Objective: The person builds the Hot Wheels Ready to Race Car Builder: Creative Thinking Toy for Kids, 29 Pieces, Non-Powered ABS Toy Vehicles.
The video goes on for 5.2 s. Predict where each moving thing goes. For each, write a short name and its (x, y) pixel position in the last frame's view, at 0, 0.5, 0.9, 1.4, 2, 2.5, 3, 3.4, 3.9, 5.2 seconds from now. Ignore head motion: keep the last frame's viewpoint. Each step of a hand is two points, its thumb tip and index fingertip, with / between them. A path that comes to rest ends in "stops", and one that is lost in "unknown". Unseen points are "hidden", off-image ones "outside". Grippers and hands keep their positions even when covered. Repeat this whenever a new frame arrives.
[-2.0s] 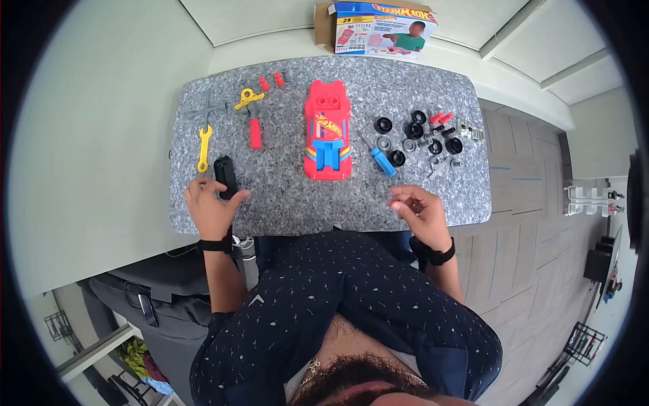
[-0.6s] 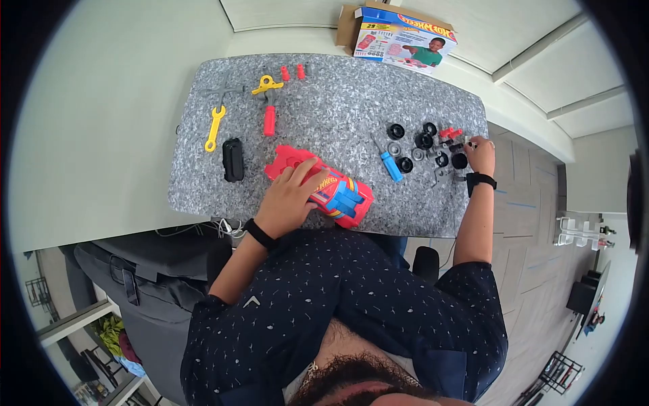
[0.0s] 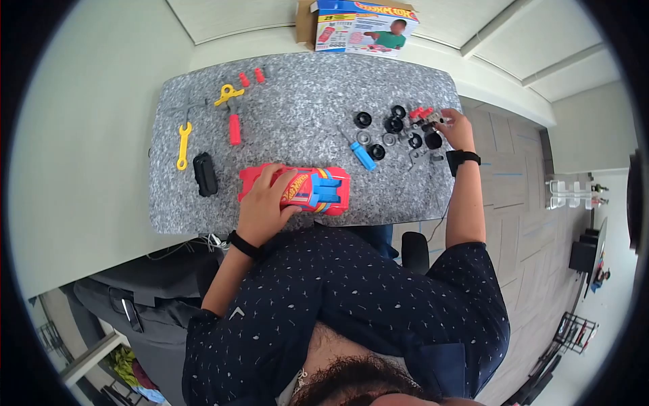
chrome engine piece with pipes: hidden (454, 127) (412, 150) (324, 188) (323, 189) (327, 183) (325, 183) (336, 183) stops
chrome engine block with two holes: (435, 119) (432, 123) (432, 123) (432, 123) (432, 123) (432, 123) (432, 123) (434, 122) (437, 121) (279, 182)
left hand: (298, 210)/(293, 171) (297, 210)/(293, 171) (299, 206)/(293, 168) (301, 208)/(294, 168) (299, 207)/(293, 168) (300, 206)/(293, 167) (300, 206)/(294, 168) (302, 205)/(297, 165) (294, 211)/(289, 177) (278, 193)/(280, 167)
right hand: (439, 125)/(444, 113) (451, 128)/(458, 122) (406, 153)/(401, 146) (329, 189)/(330, 173) (329, 205)/(322, 177) (336, 198)/(329, 172) (335, 191)/(331, 181) (413, 143)/(418, 128) (433, 126)/(439, 112) (328, 200)/(334, 176)

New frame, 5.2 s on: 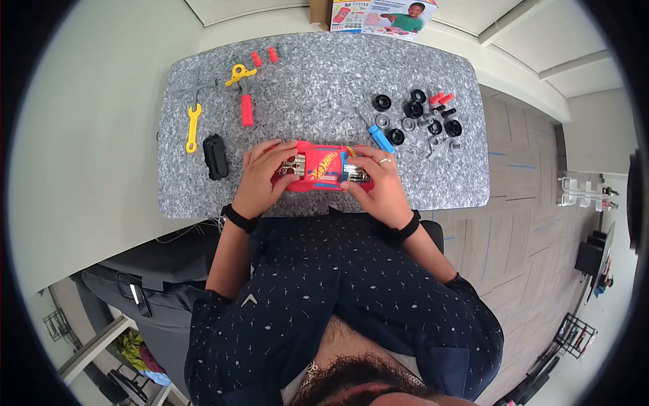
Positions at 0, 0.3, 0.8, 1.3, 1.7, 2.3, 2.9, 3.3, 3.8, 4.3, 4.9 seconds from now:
red plastic screw: (436, 98) (436, 98) (436, 98) (435, 98) (409, 98) (280, 161) (288, 161) stops
red plastic screw: (446, 99) (446, 99) (446, 99) (445, 95) (414, 106) (331, 217) (331, 218) (320, 196) (290, 177) stops
left hand: (293, 177)/(295, 150) (296, 177)/(297, 147) (300, 188)/(290, 144) (286, 189)/(264, 142) (290, 187)/(276, 148) (278, 168)/(277, 149) (295, 167)/(296, 142) (314, 209)/(310, 188) (287, 186)/(287, 173) (281, 181)/(279, 165) (274, 180)/(271, 165)
right hand: (345, 186)/(352, 161) (344, 183)/(350, 160) (453, 100)/(460, 90) (444, 99)/(438, 89) (422, 112)/(421, 97) (341, 217)/(329, 208) (342, 223)/(328, 214) (330, 202)/(322, 189) (379, 170)/(376, 158) (454, 161)/(460, 155) (425, 143)/(432, 134)

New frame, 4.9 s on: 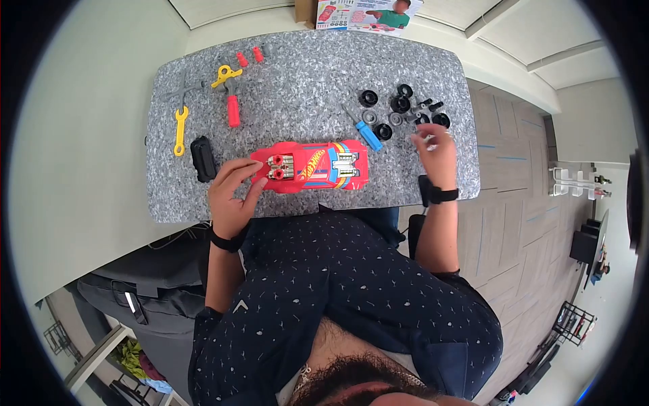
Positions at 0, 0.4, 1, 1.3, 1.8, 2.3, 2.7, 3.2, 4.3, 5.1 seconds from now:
red toy car body: (310, 166) (310, 166) (310, 166) (310, 166) (310, 166) (310, 166) (310, 166) (310, 166) (302, 175) (295, 177)
blue screwdriver: (367, 134) (363, 130) (286, 150) (270, 152) (272, 148) (270, 146) (268, 146) (273, 142) (268, 148) (269, 168)
left hand: (262, 180)/(259, 165) (259, 183)/(256, 167) (275, 158)/(275, 140) (277, 161)/(276, 146) (278, 162)/(271, 143) (275, 164)/(264, 129) (269, 161)/(257, 123) (268, 157)/(260, 120) (288, 192)/(272, 147) (283, 185)/(267, 149)
right hand: (413, 137)/(419, 128) (364, 138)/(367, 126) (295, 161)/(278, 144) (275, 162)/(251, 148) (269, 158)/(260, 137) (258, 165)/(254, 143) (257, 166)/(257, 140) (264, 158)/(261, 136) (268, 161)/(255, 145) (268, 183)/(260, 162)

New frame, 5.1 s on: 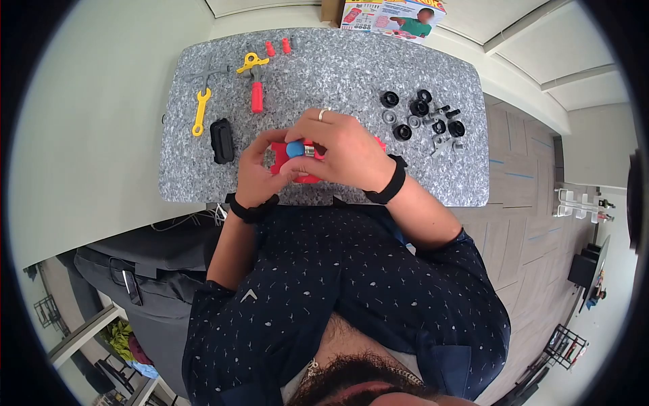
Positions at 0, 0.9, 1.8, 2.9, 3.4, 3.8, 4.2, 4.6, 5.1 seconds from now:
red toy car body: (316, 164) (316, 160) (317, 164) (329, 158) (336, 157) (340, 157) (322, 146) (319, 154) (310, 132)
blue screwdriver: (295, 150) (293, 142) (298, 147) (344, 147) (379, 136) (412, 150) (409, 156) (409, 156) (385, 178)
small black wheel: (403, 132) (403, 132) (403, 132) (403, 132) (403, 132) (403, 132) (404, 131) (402, 141) (382, 168)
left hand: (303, 171)/(291, 134) (290, 161)/(283, 121) (300, 171)/(292, 125) (307, 184)/(301, 128) (318, 187)/(320, 131) (324, 182)/(338, 135) (307, 176)/(305, 123) (301, 184)/(309, 133) (291, 150)/(311, 113)
right hand: (293, 164)/(288, 142) (282, 162)/(283, 136) (289, 163)/(283, 144) (386, 132)/(385, 118) (372, 148)/(375, 133) (399, 158)/(408, 150) (397, 136)/(408, 122) (409, 138)/(402, 125) (383, 181)/(377, 159)

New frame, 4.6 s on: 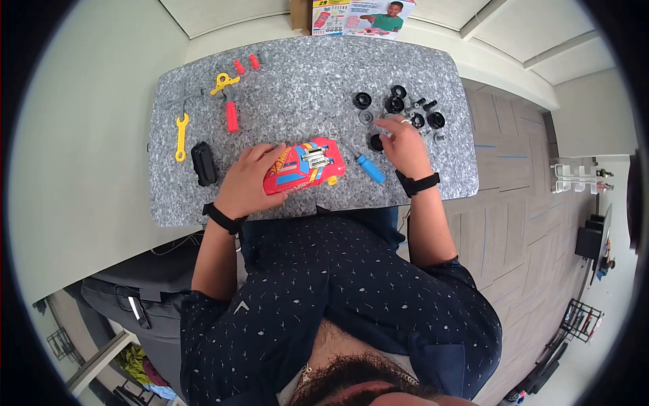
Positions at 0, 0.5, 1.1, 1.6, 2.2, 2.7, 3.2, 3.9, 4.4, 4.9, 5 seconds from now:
red toy car body: (292, 167) (280, 148) (279, 135) (285, 150) (278, 152) stops
blue screwdriver: (368, 167) (349, 186) (359, 157) (368, 131) (356, 124) stops
small black wheel: (377, 142) (356, 172) (349, 155) (321, 143) stops
grey wheel rim ring: (365, 118) (365, 118) (365, 118) (365, 118) (370, 114) (369, 108) (320, 147) stops
grey plastic screw: hidden hidden hidden hidden hidden hidden hidden hidden (413, 119) (348, 128) (328, 136)
left hand: (281, 198)/(282, 146) (266, 166)/(282, 126) (281, 146)/(279, 116) (300, 167)/(289, 126) (329, 160)/(318, 130) (326, 159)/(318, 130) (321, 161)/(312, 119) (321, 161)/(315, 122) (327, 166)/(314, 122) (320, 157)/(318, 124) (322, 151)/(319, 123)
right hand: (385, 138)/(376, 125) (361, 186)/(352, 164) (346, 169)/(346, 145) (325, 161)/(324, 136) (368, 115)/(373, 110) (370, 108)/(373, 105) (319, 144)/(319, 134) (339, 136)/(346, 135) (406, 122)/(414, 115) (350, 140)/(353, 125) (334, 147)/(335, 134)

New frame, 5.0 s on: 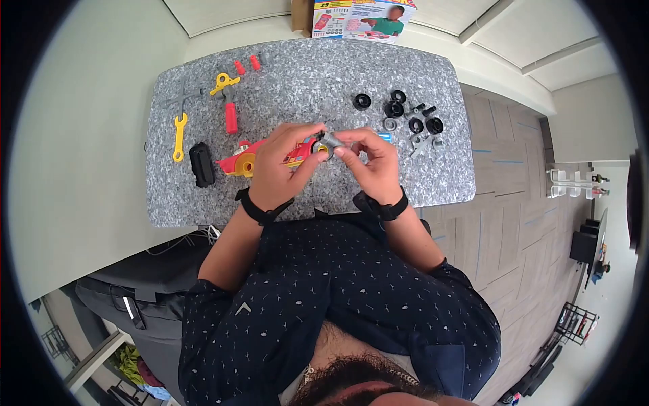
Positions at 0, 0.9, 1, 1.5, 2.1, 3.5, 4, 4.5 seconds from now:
blue screwdriver: (384, 137) (380, 130) (386, 124) (342, 135) (337, 134) (331, 130) (323, 130) (411, 115)
left hand: (323, 155)/(321, 127) (320, 158)/(324, 133) (321, 158)/(323, 130) (329, 151)/(326, 142) (323, 148)/(327, 119) (323, 147)/(326, 117) (322, 152)/(324, 123) (258, 165)/(243, 128)
right hand: (335, 151)/(336, 139) (378, 137)/(383, 121) (382, 132)/(393, 109) (343, 138)/(332, 110) (320, 140)/(326, 115) (322, 133)/(321, 114) (319, 143)/(318, 110) (397, 114)/(409, 100)

